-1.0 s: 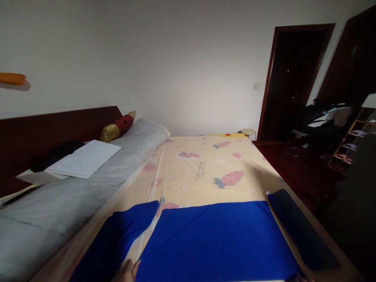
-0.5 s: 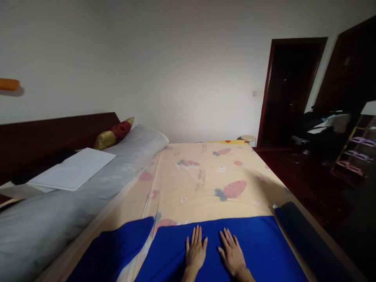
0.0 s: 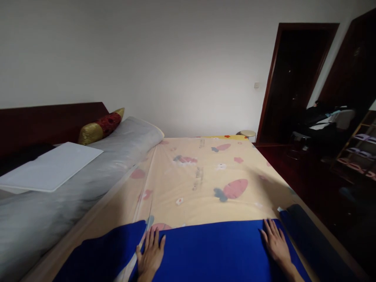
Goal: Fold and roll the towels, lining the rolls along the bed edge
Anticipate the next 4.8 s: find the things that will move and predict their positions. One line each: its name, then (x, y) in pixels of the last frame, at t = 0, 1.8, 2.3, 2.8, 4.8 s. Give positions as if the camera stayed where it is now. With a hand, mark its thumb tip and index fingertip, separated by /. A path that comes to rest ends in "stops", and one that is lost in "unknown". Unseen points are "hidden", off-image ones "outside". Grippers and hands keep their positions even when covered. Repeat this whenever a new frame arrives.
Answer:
left hand: (163, 240)/(158, 228) outside/(211, 270) (212, 280)/(210, 257) unknown
right hand: (260, 233)/(264, 220) outside/(245, 267) (232, 281)/(228, 262) (241, 262)/(242, 244) (221, 270)/(220, 252)

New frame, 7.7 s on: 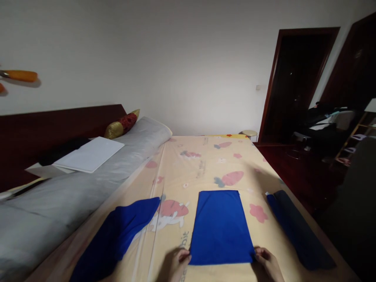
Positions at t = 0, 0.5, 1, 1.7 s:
blue towel: (221, 226) (221, 237) (221, 234) (218, 218)
left hand: (193, 255)/(190, 256) (184, 268)/(189, 256) (203, 257)/(201, 241) (210, 209)/(209, 199)
right hand: (256, 255)/(257, 256) (255, 262)/(254, 253) (237, 257)/(241, 243) (224, 210)/(225, 201)

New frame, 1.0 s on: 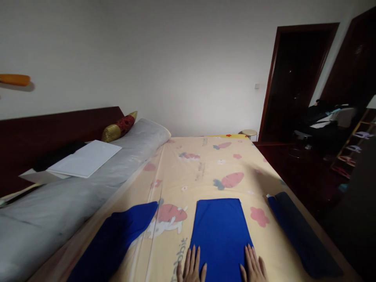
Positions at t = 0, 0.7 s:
blue towel: (221, 240) (218, 223)
left hand: (203, 266)/(200, 249) (210, 213)/(208, 203)
right hand: (238, 265)/(243, 249) (224, 214)/(225, 204)

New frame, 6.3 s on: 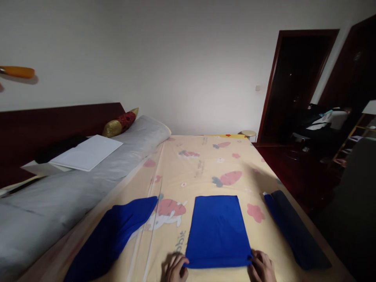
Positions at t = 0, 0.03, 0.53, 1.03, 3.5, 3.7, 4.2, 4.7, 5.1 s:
left hand: (181, 269)/(189, 264) (181, 269)/(189, 264) (185, 270)/(191, 255) (202, 265)/(202, 258) (197, 273)/(204, 259) (193, 269)/(199, 256) unknown
right hand: (250, 264)/(249, 260) (249, 263)/(249, 260) (252, 262)/(250, 250) (245, 261)/(244, 257) (241, 274)/(236, 260) (245, 274)/(240, 259) (248, 262)/(240, 253) (224, 274)/(220, 256) (228, 261)/(226, 245)

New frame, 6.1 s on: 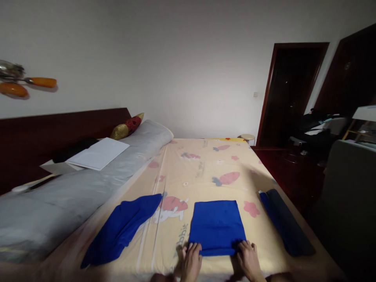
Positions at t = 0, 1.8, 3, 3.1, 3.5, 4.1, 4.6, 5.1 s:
right hand: (242, 253)/(237, 251) (240, 263)/(234, 249) (232, 243)/(231, 232) (227, 247)/(225, 233) (237, 234)/(237, 226) (241, 256)/(234, 243) (226, 241)/(225, 233) (224, 241)/(223, 235)

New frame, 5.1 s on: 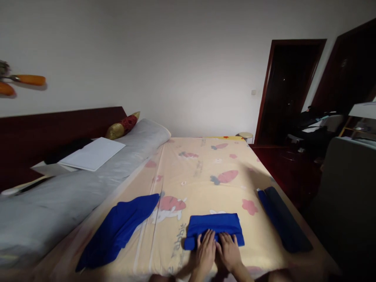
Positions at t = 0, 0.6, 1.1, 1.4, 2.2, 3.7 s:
left hand: (209, 242)/(213, 232) (190, 228)/(192, 222) (189, 218)/(190, 220) (188, 214)/(191, 213) (197, 246)/(203, 236) (198, 254)/(204, 239)
right hand: (221, 240)/(221, 234) (239, 222)/(238, 219) (237, 214)/(236, 215) (238, 211)/(236, 212) (230, 246)/(225, 236) (230, 252)/(225, 237)

